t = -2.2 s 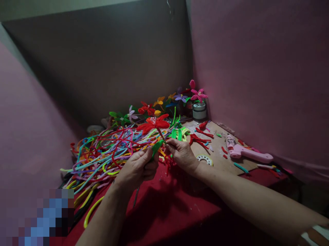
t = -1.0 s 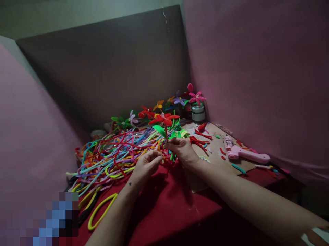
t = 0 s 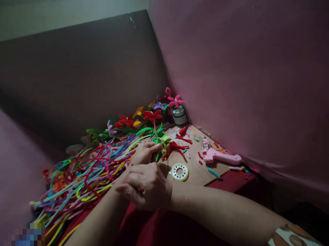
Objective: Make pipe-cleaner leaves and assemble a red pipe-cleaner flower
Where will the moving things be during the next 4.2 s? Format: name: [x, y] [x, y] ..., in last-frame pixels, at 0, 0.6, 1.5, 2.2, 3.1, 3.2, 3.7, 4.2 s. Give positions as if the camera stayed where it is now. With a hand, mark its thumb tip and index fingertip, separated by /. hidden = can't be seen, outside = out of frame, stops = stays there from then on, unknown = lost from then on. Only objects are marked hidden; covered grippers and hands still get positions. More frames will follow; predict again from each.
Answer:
red pipe-cleaner flower with green leaf: [152, 130] [169, 125] stops
thin dark stem wire: [80, 233] [80, 233] [80, 233] [80, 233] [80, 233] [80, 233] [101, 210] [109, 220]
right hand: [117, 193]/[129, 194] [126, 204]/[142, 200] [152, 161]/[151, 159] [150, 153]/[151, 156] [150, 149]/[150, 144] [151, 149]/[150, 145] [160, 136]/[157, 134] [130, 196]/[121, 202]

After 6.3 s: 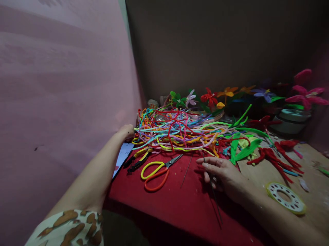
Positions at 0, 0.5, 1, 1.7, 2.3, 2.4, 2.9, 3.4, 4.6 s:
thin dark stem wire: [211, 184] [212, 187] [215, 179] [227, 171] [227, 181] [226, 181] [225, 179] [225, 180] [228, 182]
bunch of pale pink flower stamens: hidden hidden [131, 126] [221, 147] [221, 149] [220, 150] [221, 150] [222, 155] [218, 154]
left hand: [132, 138]/[132, 138] [131, 135]/[130, 135] [132, 128]/[131, 130] [227, 147]/[221, 150] [223, 149]/[218, 152] [223, 150]/[217, 153] [225, 152]/[219, 152] [222, 153]/[218, 154] [221, 167]/[218, 165]
right hand: [202, 162]/[197, 162] [203, 164]/[198, 163] [206, 159]/[206, 154] [225, 151]/[218, 160] [226, 148]/[219, 153] [225, 149]/[218, 152] [227, 148]/[220, 148] [226, 149]/[224, 152] [223, 152]/[218, 150]

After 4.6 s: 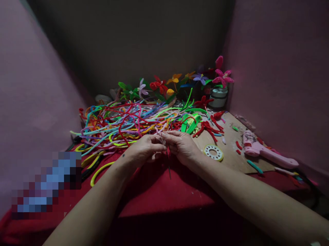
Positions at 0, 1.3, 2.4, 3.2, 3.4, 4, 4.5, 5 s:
bunch of pale pink flower stamens: [162, 138] [154, 142] [146, 143] [157, 140] stops
left hand: [167, 149]/[165, 147] [151, 149]/[151, 152] [149, 149]/[145, 153] [160, 136]/[160, 136] [159, 140]/[159, 140] [157, 137]/[154, 135] [159, 140]/[157, 145] [156, 134]/[156, 136]
right hand: [163, 135]/[162, 135] [163, 135]/[163, 137] [166, 132]/[164, 135] [157, 144]/[158, 149] [158, 144]/[159, 148] [159, 144]/[164, 141] stops

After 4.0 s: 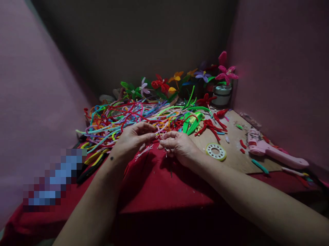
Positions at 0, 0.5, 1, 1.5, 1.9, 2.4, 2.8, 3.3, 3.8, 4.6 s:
left hand: [158, 135]/[156, 133] [160, 138]/[158, 143] [157, 132]/[157, 134] [162, 138]/[160, 137] [163, 135]/[161, 135] [164, 137]/[164, 136] [160, 131]/[159, 133] [157, 132]/[156, 133] [163, 137]/[161, 138] [163, 135]/[162, 138]
right hand: [160, 142]/[165, 139] [160, 142]/[164, 138] [160, 141]/[164, 140] [161, 140]/[165, 139] [162, 140]/[165, 139] [162, 143]/[165, 141] [163, 138]/[163, 139] [163, 138]/[163, 140] [162, 140]/[165, 147] [164, 141]/[165, 148]

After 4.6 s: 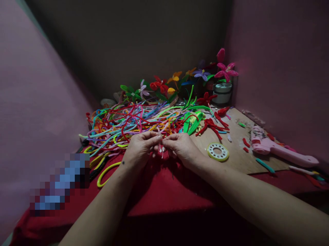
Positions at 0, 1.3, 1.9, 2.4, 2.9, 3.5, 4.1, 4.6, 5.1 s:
bunch of pale pink flower stamens: [161, 146] [159, 139] [160, 140] [161, 141] [160, 138] [162, 139] [164, 141] [165, 141] [164, 145]
left hand: [163, 137]/[162, 139] [161, 141]/[160, 144] [165, 137]/[163, 138] [166, 142]/[165, 139] [161, 135]/[161, 136] [162, 138]/[164, 134] [163, 137]/[162, 124] [164, 135]/[164, 128] [162, 136]/[164, 137]
right hand: [163, 143]/[165, 149] [163, 137]/[161, 138] [164, 135]/[161, 134] [164, 132]/[161, 131] [161, 140]/[159, 138] [160, 142]/[160, 142] [162, 143]/[161, 145] [163, 141]/[161, 142] [162, 144]/[160, 145]

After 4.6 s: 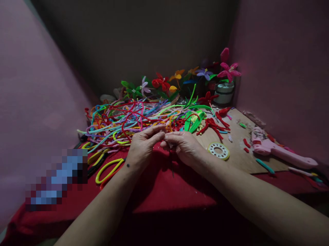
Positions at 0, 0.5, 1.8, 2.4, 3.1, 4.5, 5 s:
bunch of pale pink flower stamens: [167, 139] [165, 142] [160, 140] [160, 140] [162, 136] hidden hidden
left hand: [165, 133]/[166, 126] [164, 133]/[166, 135] [161, 134]/[160, 137] [161, 136]/[161, 139] [164, 137]/[163, 137] [168, 143]/[166, 131] unknown

